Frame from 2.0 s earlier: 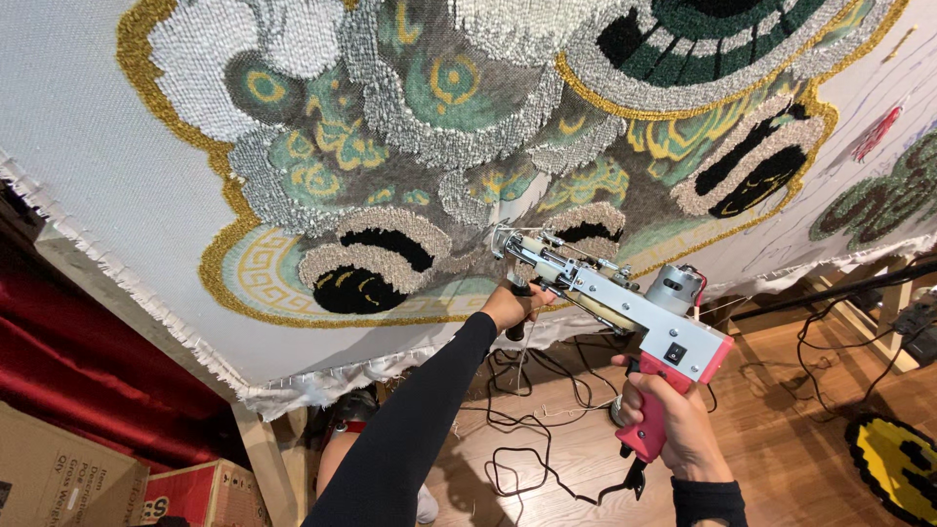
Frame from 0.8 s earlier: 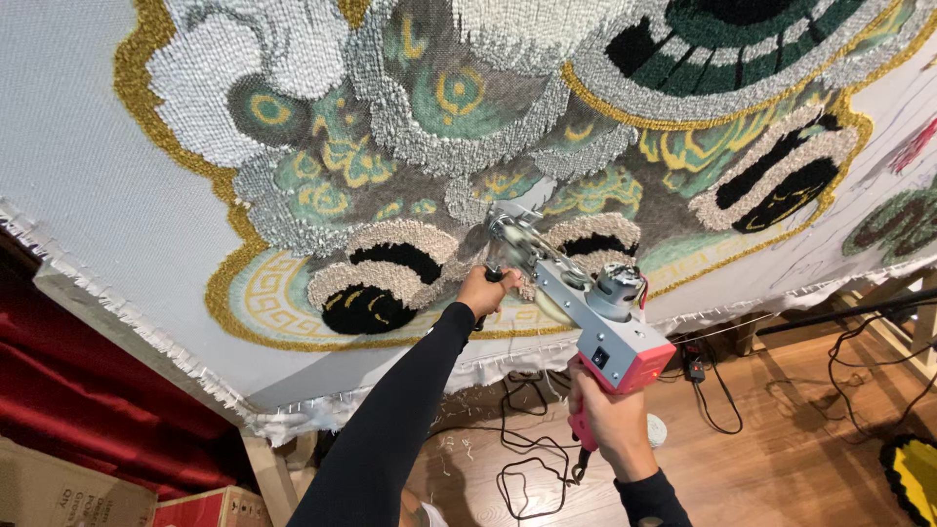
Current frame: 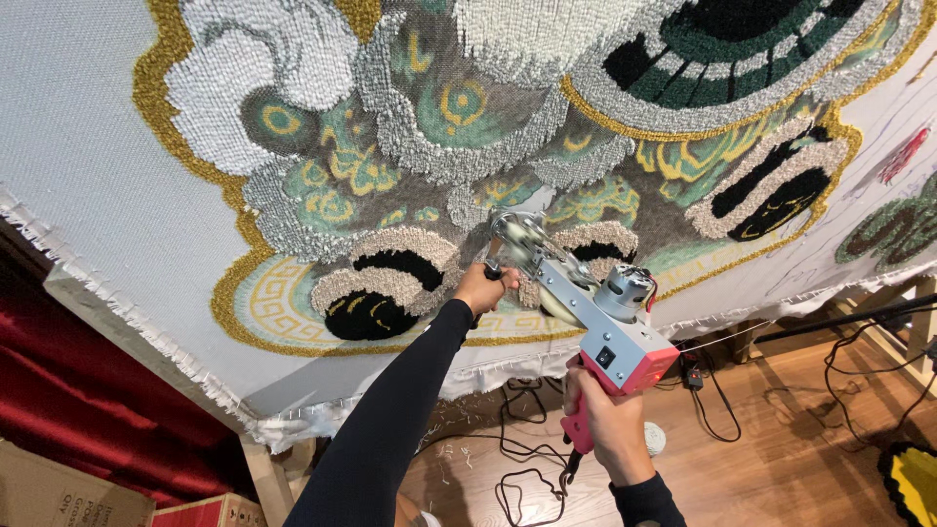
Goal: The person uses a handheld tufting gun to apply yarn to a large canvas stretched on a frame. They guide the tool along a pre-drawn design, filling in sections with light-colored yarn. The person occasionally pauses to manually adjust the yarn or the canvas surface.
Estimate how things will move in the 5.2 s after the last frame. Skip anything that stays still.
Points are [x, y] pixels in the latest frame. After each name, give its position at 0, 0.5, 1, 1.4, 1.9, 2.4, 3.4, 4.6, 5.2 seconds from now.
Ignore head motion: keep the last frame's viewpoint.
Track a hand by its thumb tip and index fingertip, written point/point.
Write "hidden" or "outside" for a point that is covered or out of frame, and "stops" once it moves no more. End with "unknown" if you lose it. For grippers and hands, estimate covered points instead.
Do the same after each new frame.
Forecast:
pink and silver tufting gun: [591, 313] [609, 309] [678, 329] [664, 343] [650, 334] [630, 319] [590, 312] [657, 316] [660, 334]
left hand: [518, 271]/[515, 278] [533, 277]/[533, 272] [579, 296]/[577, 295] [567, 320]/[566, 320] [557, 320]/[560, 322] [551, 308]/[548, 308] [501, 281]/[489, 295] [563, 289]/[567, 297] [562, 318]/[569, 319]
right hand: [575, 371]/[572, 368] [599, 371]/[598, 373] [683, 405]/[662, 383] [670, 416]/[652, 395] [658, 403]/[638, 385] [638, 384]/[622, 371] [584, 371]/[580, 362] [661, 390]/[647, 371] [670, 407]/[649, 386]

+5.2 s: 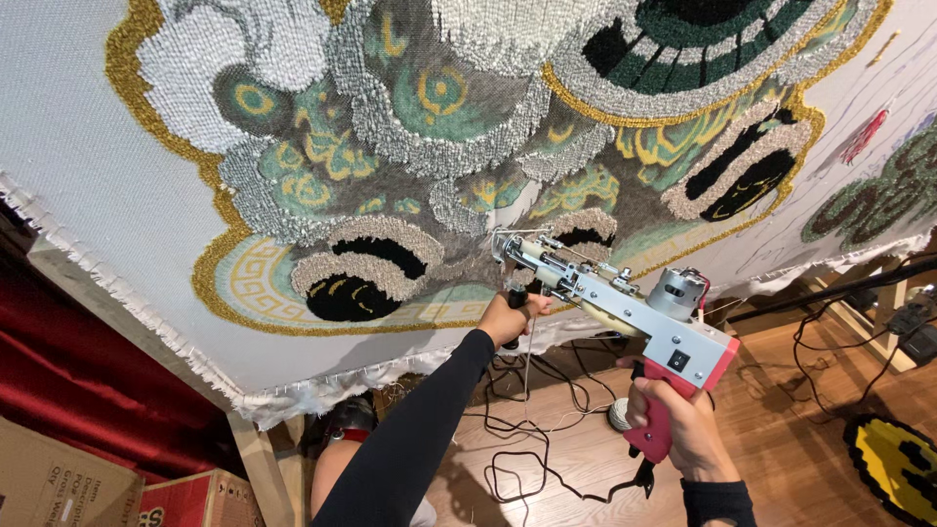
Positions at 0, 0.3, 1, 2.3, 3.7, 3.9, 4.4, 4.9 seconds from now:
pink and silver tufting gun: [635, 313] [631, 312] [612, 299] [575, 289] [658, 295] [658, 301] [639, 312] [626, 301]
left hand: [542, 300]/[550, 301] [539, 307]/[539, 314] [532, 295]/[527, 300] [505, 255]/[504, 266] [564, 275]/[554, 280] [564, 286]/[556, 288] [545, 302]/[546, 309] [534, 301]/[534, 306]
right hand: [641, 381]/[623, 362] [636, 377]/[617, 360] [613, 358]/[599, 345] [570, 341]/[568, 341] [662, 368]/[642, 346] [661, 370]/[640, 350] [645, 375]/[624, 357] [631, 362]/[611, 348]

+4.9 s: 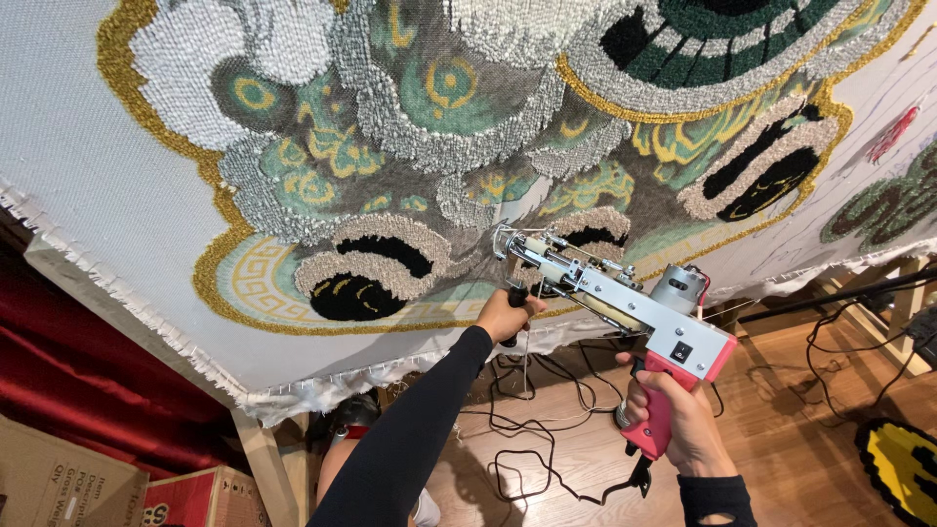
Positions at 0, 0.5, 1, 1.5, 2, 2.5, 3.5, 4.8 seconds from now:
pink and silver tufting gun: [638, 307] [611, 293] [590, 297] [592, 293] [598, 288] [605, 282] [671, 322] [612, 301]
left hand: [541, 304]/[542, 309] [534, 279]/[531, 281] [518, 271]/[516, 276] [519, 263]/[514, 273] [522, 256]/[517, 265] [526, 251]/[523, 260] [565, 292]/[564, 293] [536, 278]/[533, 287]
right hand: [643, 375]/[623, 358] [609, 356]/[595, 342] [578, 355]/[575, 355] [580, 351]/[575, 345] [587, 350]/[582, 347] [594, 345]/[587, 338] [672, 398]/[652, 374] [605, 361]/[596, 347]

